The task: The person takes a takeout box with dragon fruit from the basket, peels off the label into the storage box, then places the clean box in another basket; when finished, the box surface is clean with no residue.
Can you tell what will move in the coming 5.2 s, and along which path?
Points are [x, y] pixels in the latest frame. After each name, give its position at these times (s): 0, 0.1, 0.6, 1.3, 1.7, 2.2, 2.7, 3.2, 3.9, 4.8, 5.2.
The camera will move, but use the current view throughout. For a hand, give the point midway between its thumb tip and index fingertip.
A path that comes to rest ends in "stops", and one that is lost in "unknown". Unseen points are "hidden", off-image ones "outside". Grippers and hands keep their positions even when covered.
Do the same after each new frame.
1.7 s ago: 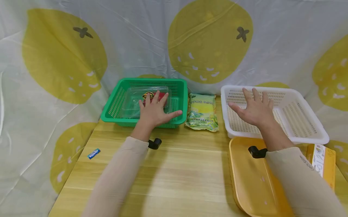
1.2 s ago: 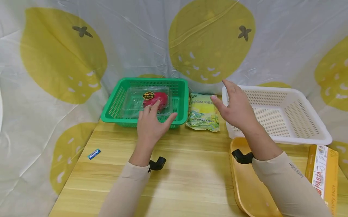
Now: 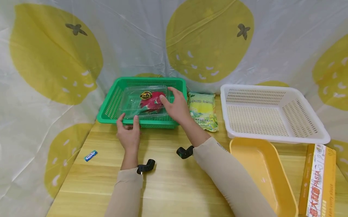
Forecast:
clear plastic takeout box with dragon fruit: [144, 101] [144, 101] [144, 101] [144, 101] [144, 100] [149, 95] [156, 90] [176, 94] [188, 121] [190, 159] [191, 163]
round black and gold sticker label: [146, 95] [146, 95] [146, 95] [146, 96] [145, 96] [149, 87] [158, 82] [179, 86] [191, 114] [193, 152] [192, 157]
right hand: [161, 92] [160, 90] [158, 94] [155, 98] [156, 97] [160, 88] [172, 82] [195, 88] [212, 116] [213, 155] [210, 160]

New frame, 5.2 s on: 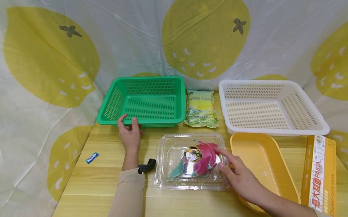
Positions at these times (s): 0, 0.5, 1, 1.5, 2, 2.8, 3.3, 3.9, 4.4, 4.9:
round black and gold sticker label: [193, 154] [193, 155] [194, 154] [195, 154] [195, 154] [196, 149] stops
left hand: [126, 116] [127, 116] [126, 116] [129, 116] [154, 132] [169, 133] stops
right hand: [212, 157] [212, 157] [216, 163] [219, 147] [201, 143] [188, 149] [191, 144] stops

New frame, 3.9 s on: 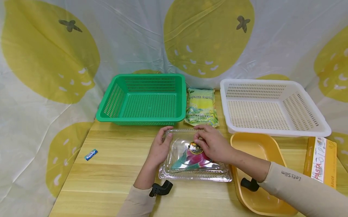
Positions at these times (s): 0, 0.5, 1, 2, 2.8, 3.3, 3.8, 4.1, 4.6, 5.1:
round black and gold sticker label: [196, 147] [196, 147] [196, 147] [196, 147] [197, 147] [197, 147] [198, 146] [198, 146] [198, 145] [199, 135]
right hand: [191, 143] [192, 143] [192, 142] [193, 142] [194, 142] [194, 141] [194, 140] [195, 140] [196, 138] [199, 131]

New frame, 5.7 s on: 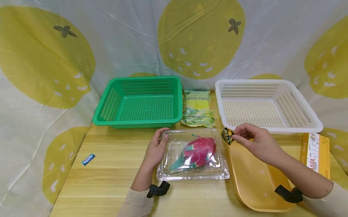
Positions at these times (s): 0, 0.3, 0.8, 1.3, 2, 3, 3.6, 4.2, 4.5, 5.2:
clear plastic takeout box with dragon fruit: [192, 154] [193, 154] [193, 154] [193, 154] [193, 154] [193, 154] [190, 154] [198, 135] [210, 117] [248, 98]
round black and gold sticker label: [227, 136] [241, 140] [253, 146] [254, 144] [247, 144] stops
left hand: [165, 132] [165, 132] [165, 132] [164, 132] [165, 132] [165, 132] [162, 132] [162, 112] [176, 92] [220, 69]
right hand: [230, 138] [244, 142] [255, 145] [256, 144] [256, 145] [276, 130] stops

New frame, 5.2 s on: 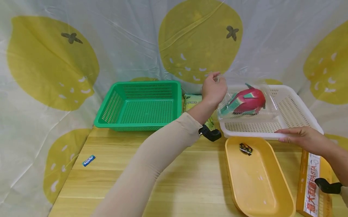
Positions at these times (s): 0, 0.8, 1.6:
clear plastic takeout box with dragon fruit: [246, 102] [251, 112] [256, 112]
left hand: [219, 74] [236, 86] [234, 96]

